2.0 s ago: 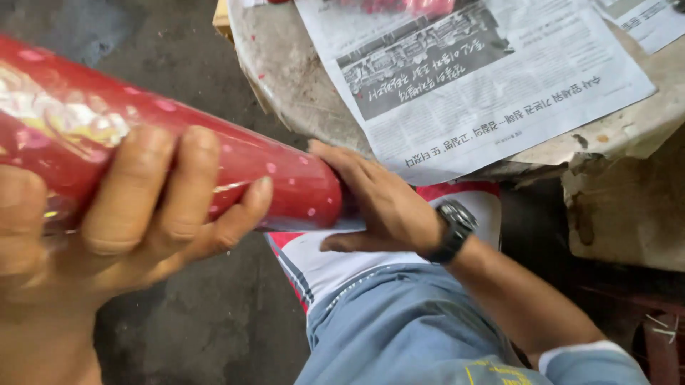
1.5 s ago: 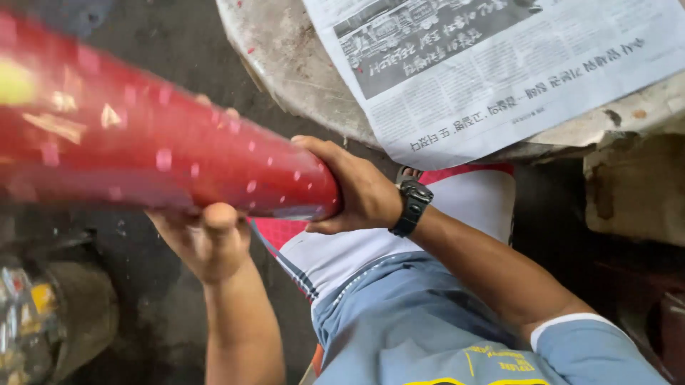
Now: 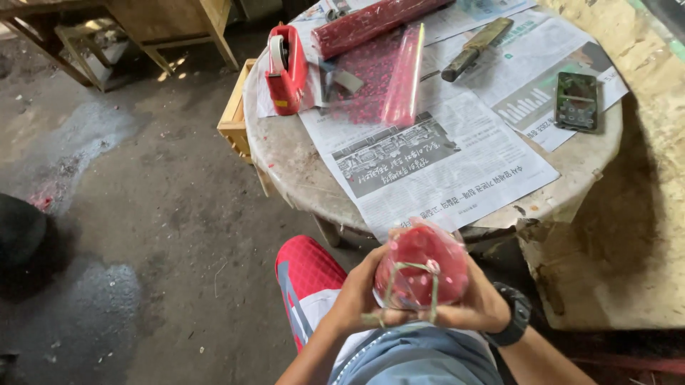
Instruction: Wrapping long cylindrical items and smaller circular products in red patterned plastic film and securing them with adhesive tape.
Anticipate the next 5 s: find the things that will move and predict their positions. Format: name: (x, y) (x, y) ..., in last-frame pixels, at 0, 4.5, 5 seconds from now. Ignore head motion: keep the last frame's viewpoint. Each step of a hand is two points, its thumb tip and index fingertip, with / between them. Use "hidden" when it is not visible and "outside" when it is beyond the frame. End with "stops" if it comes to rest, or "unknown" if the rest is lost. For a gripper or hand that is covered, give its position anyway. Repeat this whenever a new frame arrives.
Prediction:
black-handled scissors: (336, 11) outside outside
left hand: (409, 316)/(397, 247) (329, 7)/(334, 17) outside

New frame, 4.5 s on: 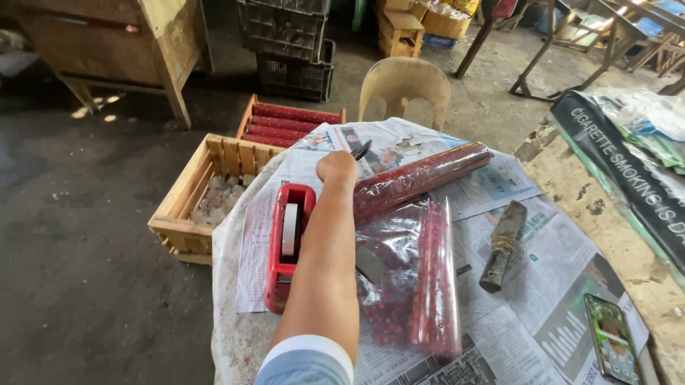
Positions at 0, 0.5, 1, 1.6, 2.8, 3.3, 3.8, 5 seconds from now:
black-handled scissors: (361, 152) (437, 149) hidden hidden outside outside outside hidden
left hand: (344, 161)/(345, 166) (411, 165)/(417, 155) unknown

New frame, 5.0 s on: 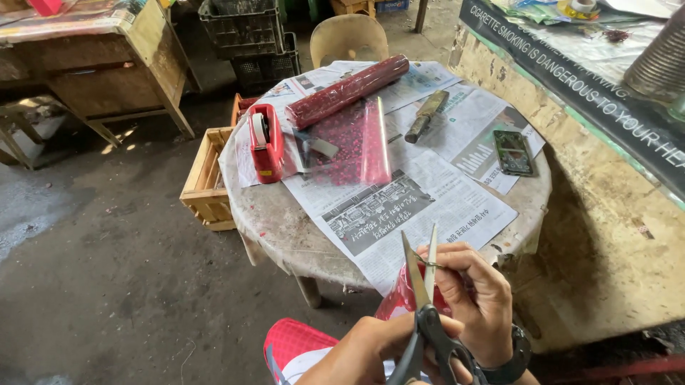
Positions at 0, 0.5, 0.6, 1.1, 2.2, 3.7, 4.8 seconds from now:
large red candle in patterned film: (409, 297) (423, 310) (426, 307) (459, 295) (441, 302) (442, 317) (451, 312)
black-handled scissors: (426, 315) (336, 343) (319, 288) (327, 209) (334, 209) stops
thin wick-holder sticks: (430, 264) (430, 265) (456, 257) (477, 258) hidden hidden hidden
left hand: outside/(464, 329) (387, 373)/(378, 309) (342, 291)/(339, 243) (330, 224)/(319, 213) (207, 305)/(187, 298) (430, 321)/(412, 321) (435, 338)/(420, 264)
right hand: (439, 270)/(432, 271) (448, 267)/(434, 266) (462, 261)/(441, 261) (518, 336)/(482, 247) (447, 334)/(461, 247) (461, 373)/(465, 348) (457, 341)/(461, 317)

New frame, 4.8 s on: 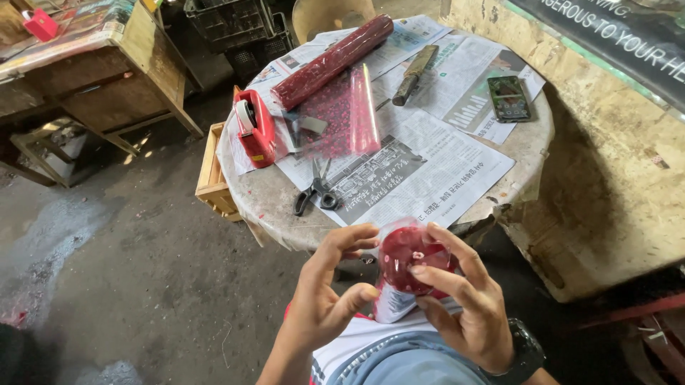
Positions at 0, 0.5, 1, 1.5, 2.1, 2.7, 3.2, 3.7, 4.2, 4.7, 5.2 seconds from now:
large red candle in patterned film: (409, 269) (417, 283) (416, 280) (419, 271) (405, 279) (394, 275) (394, 287) (390, 285) (392, 281) (382, 279) (376, 283)
left hand: (373, 293)/(369, 227) (421, 268)/(426, 256) (409, 290)/(416, 255) (420, 290)/(421, 288) (426, 309)/(416, 302) (411, 301)/(397, 299) (406, 299)/(404, 269) (396, 292)/(394, 289) (391, 286)/(393, 287) (382, 309)/(387, 303) (296, 307)/(307, 271)
right hand: (417, 296)/(417, 273) (421, 308)/(415, 278) (444, 271)/(424, 265) (441, 276)/(426, 270) (430, 311)/(413, 280) (421, 318)/(408, 285) (412, 316)/(404, 286) (412, 322)/(404, 288) (409, 320)/(404, 306) (411, 317)/(403, 300) (407, 318)/(397, 295)

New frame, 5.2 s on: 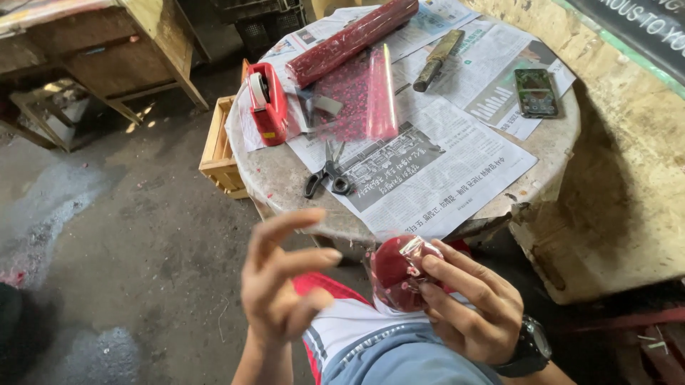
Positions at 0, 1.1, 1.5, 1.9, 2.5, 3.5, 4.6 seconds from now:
large red candle in patterned film: (402, 275) (403, 248) (403, 240) (411, 256) (422, 265) (445, 263) (442, 281)
strip of clear tape: hidden (244, 82) (256, 122) (252, 159) (426, 274) (457, 246) hidden
left hand: (323, 296)/(333, 257) (258, 98)/(256, 103) (259, 123)/(265, 131) (251, 166)/(258, 171) (407, 335)/(435, 328) (437, 291)/(461, 281) (470, 286)/(458, 280)

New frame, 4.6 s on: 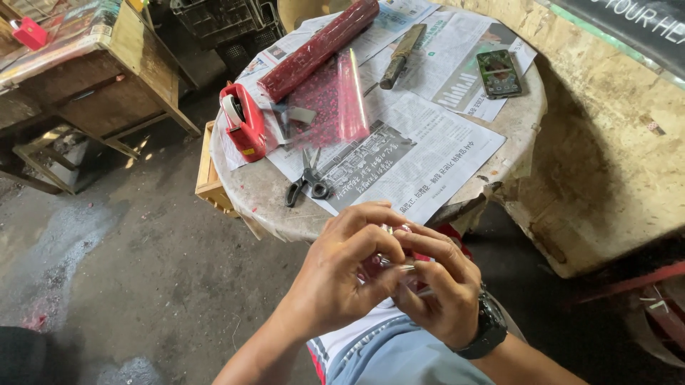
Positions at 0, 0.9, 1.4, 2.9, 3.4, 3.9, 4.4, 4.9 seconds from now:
large red candle in patterned film: (387, 265) (375, 271) (373, 272) (359, 286) (362, 291) (363, 289) (373, 271) (377, 264)
left hand: (408, 267)/(397, 262) (389, 249)/(384, 255) (389, 253)/(383, 257) (379, 278)/(374, 257) (384, 261)/(372, 260) (385, 256)/(392, 239) (314, 292)/(328, 244) (359, 297)/(358, 267)
right hand: (393, 277)/(400, 266) (377, 296)/(389, 274) (379, 304)/(389, 276) (373, 321)/(380, 294) (378, 323)/(384, 297) (381, 322)/(398, 270) (387, 303)/(391, 240) (398, 293)/(397, 245)

